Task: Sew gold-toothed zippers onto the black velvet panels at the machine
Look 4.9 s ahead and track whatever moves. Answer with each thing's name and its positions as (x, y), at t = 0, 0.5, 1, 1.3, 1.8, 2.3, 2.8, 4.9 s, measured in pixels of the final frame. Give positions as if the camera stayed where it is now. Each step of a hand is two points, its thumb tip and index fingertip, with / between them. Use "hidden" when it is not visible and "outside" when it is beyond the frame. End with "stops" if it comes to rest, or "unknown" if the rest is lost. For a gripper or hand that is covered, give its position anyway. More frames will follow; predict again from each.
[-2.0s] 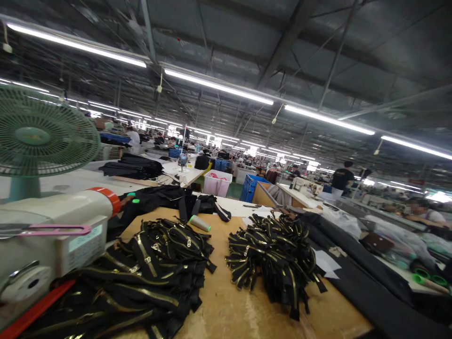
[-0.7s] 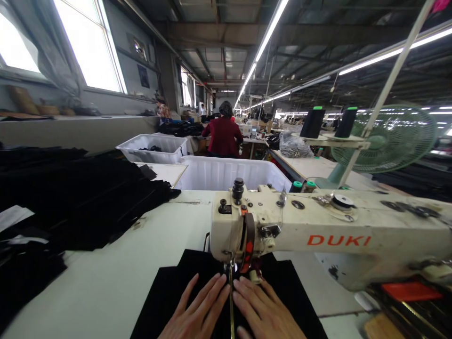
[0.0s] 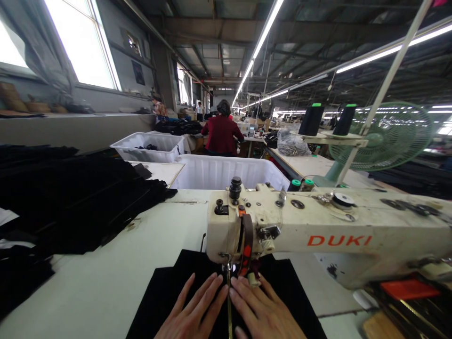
black velvet panel pair with gold zipper: (230, 303) (230, 301) (231, 325) outside outside outside outside (229, 292)
left hand: (212, 317)/(233, 289) outside/(234, 284) (223, 333)/(232, 283) outside outside outside outside outside/(235, 328)
right hand: (240, 315)/(228, 291) (244, 311)/(228, 284) (243, 311)/(229, 283) outside outside outside outside (228, 325)/(225, 325)

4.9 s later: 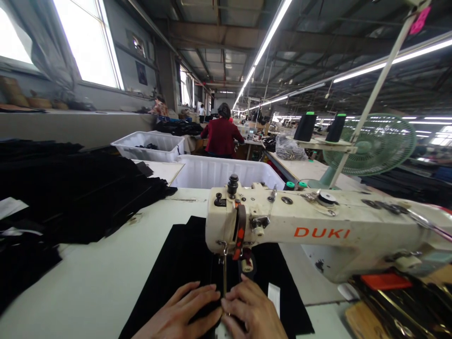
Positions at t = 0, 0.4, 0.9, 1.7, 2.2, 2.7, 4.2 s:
black velvet panel pair with gold zipper: (223, 281) (216, 263) (214, 261) (214, 261) (211, 260) (214, 255) (197, 179)
left hand: (209, 332)/(228, 310) (205, 305)/(228, 287) (200, 297)/(228, 282) (205, 297)/(226, 284) (202, 300)/(226, 283) (202, 281)/(226, 269) (201, 233)/(200, 217)
right hand: (221, 311)/(219, 310) (227, 288)/(221, 282) (229, 284)/(225, 277) (228, 255)/(227, 256) (230, 285)/(220, 277) (228, 276)/(219, 266) unknown

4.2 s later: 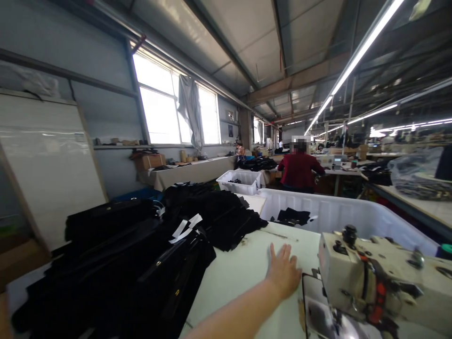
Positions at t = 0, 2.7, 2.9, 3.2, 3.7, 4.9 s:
black velvet panel with strap and white label: (173, 271) (173, 271) (173, 271) (259, 322) outside (292, 338)

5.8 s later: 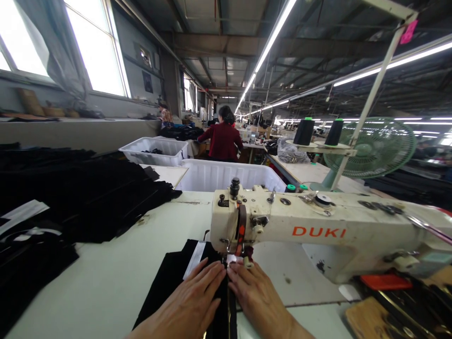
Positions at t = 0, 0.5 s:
black velvet panel with strap and white label: (185, 294) (182, 304)
gold-toothed black zipper: (230, 306) (229, 315)
right hand: (231, 279)/(224, 268) (239, 283)/(225, 270)

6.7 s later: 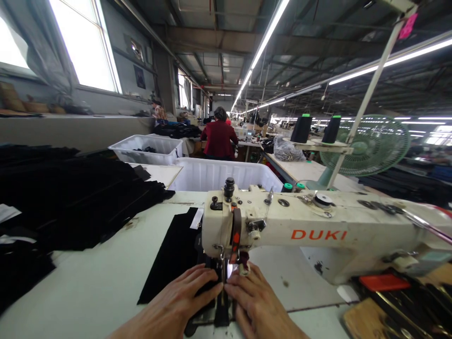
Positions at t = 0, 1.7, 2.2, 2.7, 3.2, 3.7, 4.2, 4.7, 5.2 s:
black velvet panel with strap and white label: (180, 262) hidden hidden hidden (274, 305) (276, 330) (273, 325) (265, 294) (272, 304)
gold-toothed black zipper: (222, 282) hidden hidden hidden (227, 308) (225, 327) (224, 327) (220, 299) (225, 311)
plain black velvet panel: hidden hidden (100, 191) (106, 206) (101, 243) (177, 321) (172, 324) hidden hidden

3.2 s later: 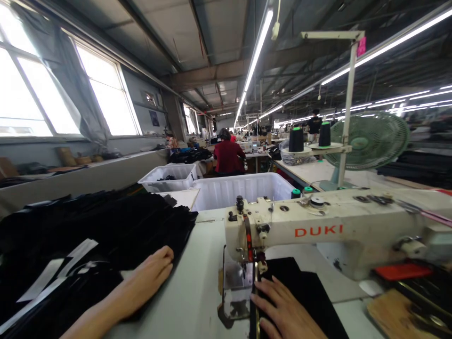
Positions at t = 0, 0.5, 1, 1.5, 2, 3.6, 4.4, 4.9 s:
black velvet panel with strap and white label: (297, 301) (301, 322) (297, 318) (288, 294) (295, 300) (294, 305) (290, 294) (288, 292)
gold-toothed black zipper: (256, 306) (257, 321) (256, 321) (250, 301) (255, 309) (253, 309) (252, 303) (252, 302)
plain black velvet panel: (155, 259) (218, 317) (214, 318) hidden hidden hidden (215, 298) (214, 296)
left hand: (170, 265)/(174, 267) outside/(251, 327) outside/(258, 316) unknown
right hand: (264, 322)/(250, 300) outside/(250, 329) outside/(254, 322) (254, 311)/(245, 290) (259, 324)/(248, 290) (263, 324)/(252, 302) (256, 300)/(248, 281) (256, 297)/(247, 278)

